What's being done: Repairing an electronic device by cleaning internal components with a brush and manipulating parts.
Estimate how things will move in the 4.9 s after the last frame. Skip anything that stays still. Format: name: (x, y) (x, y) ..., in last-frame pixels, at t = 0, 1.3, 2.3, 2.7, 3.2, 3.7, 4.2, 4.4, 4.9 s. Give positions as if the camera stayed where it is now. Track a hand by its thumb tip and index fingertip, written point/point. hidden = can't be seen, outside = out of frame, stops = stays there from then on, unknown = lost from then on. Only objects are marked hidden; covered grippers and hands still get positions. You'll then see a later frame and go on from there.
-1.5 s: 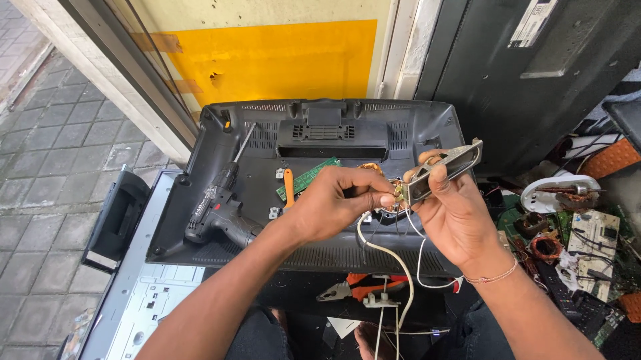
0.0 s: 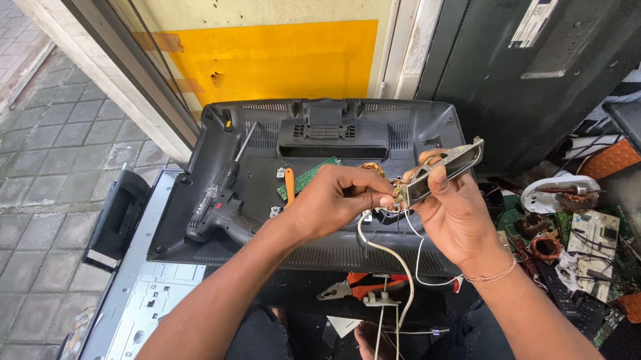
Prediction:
left hand: (398, 200)/(404, 195) (396, 193)/(402, 191) (392, 185)/(397, 182) (396, 187)/(401, 186) (395, 191)/(398, 191) stops

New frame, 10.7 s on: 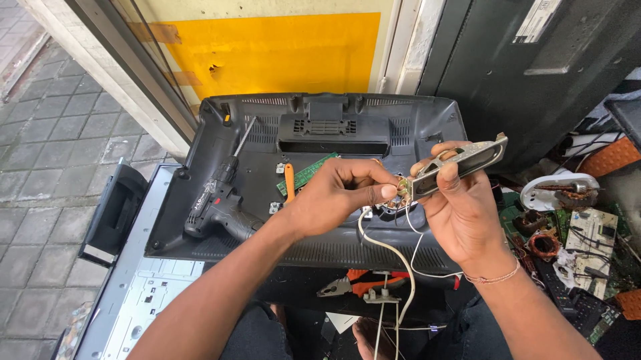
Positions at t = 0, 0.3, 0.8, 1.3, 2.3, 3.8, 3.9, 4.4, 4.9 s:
oblong metal-framed TV speaker with wires: (458, 167) (458, 168) (451, 169) (450, 169) (447, 171) (441, 173) (440, 175) stops
left hand: (400, 194)/(406, 193) (398, 197)/(404, 192) (399, 197)/(408, 190) (399, 199)/(408, 192) (395, 200)/(404, 191) (390, 214)/(397, 211) (388, 215)/(395, 214) (390, 223)/(398, 222) (387, 224)/(396, 223)
right hand: (446, 167)/(441, 154) (450, 163)/(439, 151) (442, 164)/(435, 155) (441, 166)/(436, 156) (438, 165)/(429, 157) (422, 178)/(420, 163) (419, 180)/(418, 164) (413, 187)/(411, 169) (418, 187)/(414, 169)

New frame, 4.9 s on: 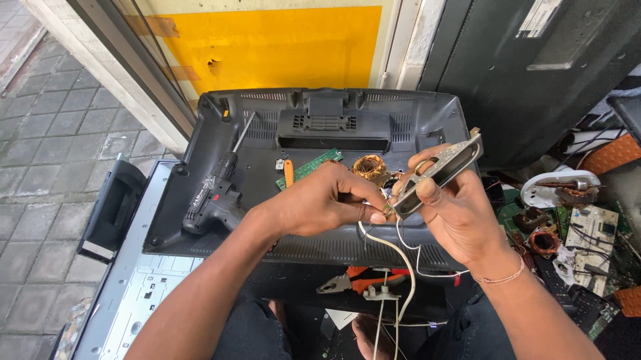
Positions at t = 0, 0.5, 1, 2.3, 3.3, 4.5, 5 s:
oblong metal-framed TV speaker with wires: (437, 174) (430, 177) (428, 177) (439, 172) (446, 169) stops
left hand: (386, 220)/(394, 220) (384, 217)/(393, 218) (381, 214)/(392, 214) (390, 201)/(397, 206) (391, 199)/(397, 196) (395, 195)/(405, 190) (395, 192)/(405, 189)
right hand: (417, 183)/(413, 165) (411, 182)/(410, 166) (412, 183)/(410, 167) (430, 169)/(417, 157) (434, 166)/(425, 155) stops

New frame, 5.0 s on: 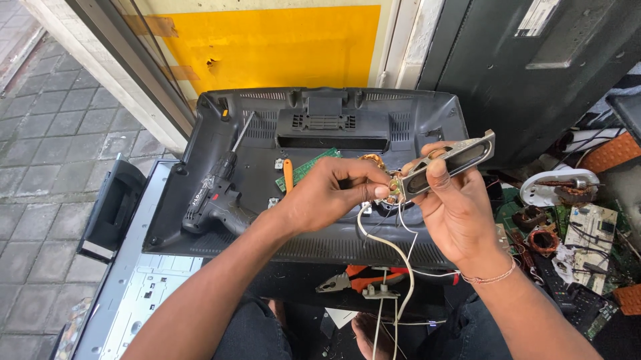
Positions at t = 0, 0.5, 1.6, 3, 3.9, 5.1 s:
right hand: (434, 161)/(427, 151) (437, 165)/(433, 154) (441, 164)/(441, 154) (448, 157)/(440, 146) (444, 161)/(441, 146) (442, 166)/(443, 148)

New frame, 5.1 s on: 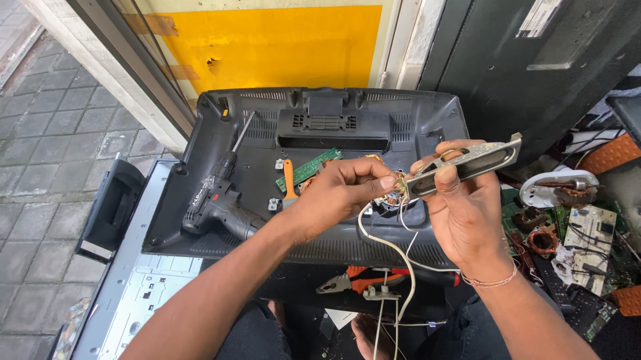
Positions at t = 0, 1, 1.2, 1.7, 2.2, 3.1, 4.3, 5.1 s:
oblong metal-framed TV speaker with wires: (463, 168) (467, 164) (466, 164) (467, 163) (488, 157) (413, 169) (398, 153) (370, 184)
left hand: (393, 183)/(399, 188) (395, 177)/(400, 185) (394, 177)/(399, 187) (395, 185)/(393, 190) (359, 185)/(408, 168) (345, 191)/(349, 192) (382, 160)/(376, 169) (351, 181)/(346, 183)
right hand: (445, 167)/(445, 149) (448, 163)/(450, 149) (447, 163)/(448, 147) (449, 158)/(450, 145) (481, 147)/(467, 142) (393, 171)/(399, 164) (405, 134)/(387, 146) (406, 166)/(409, 153)

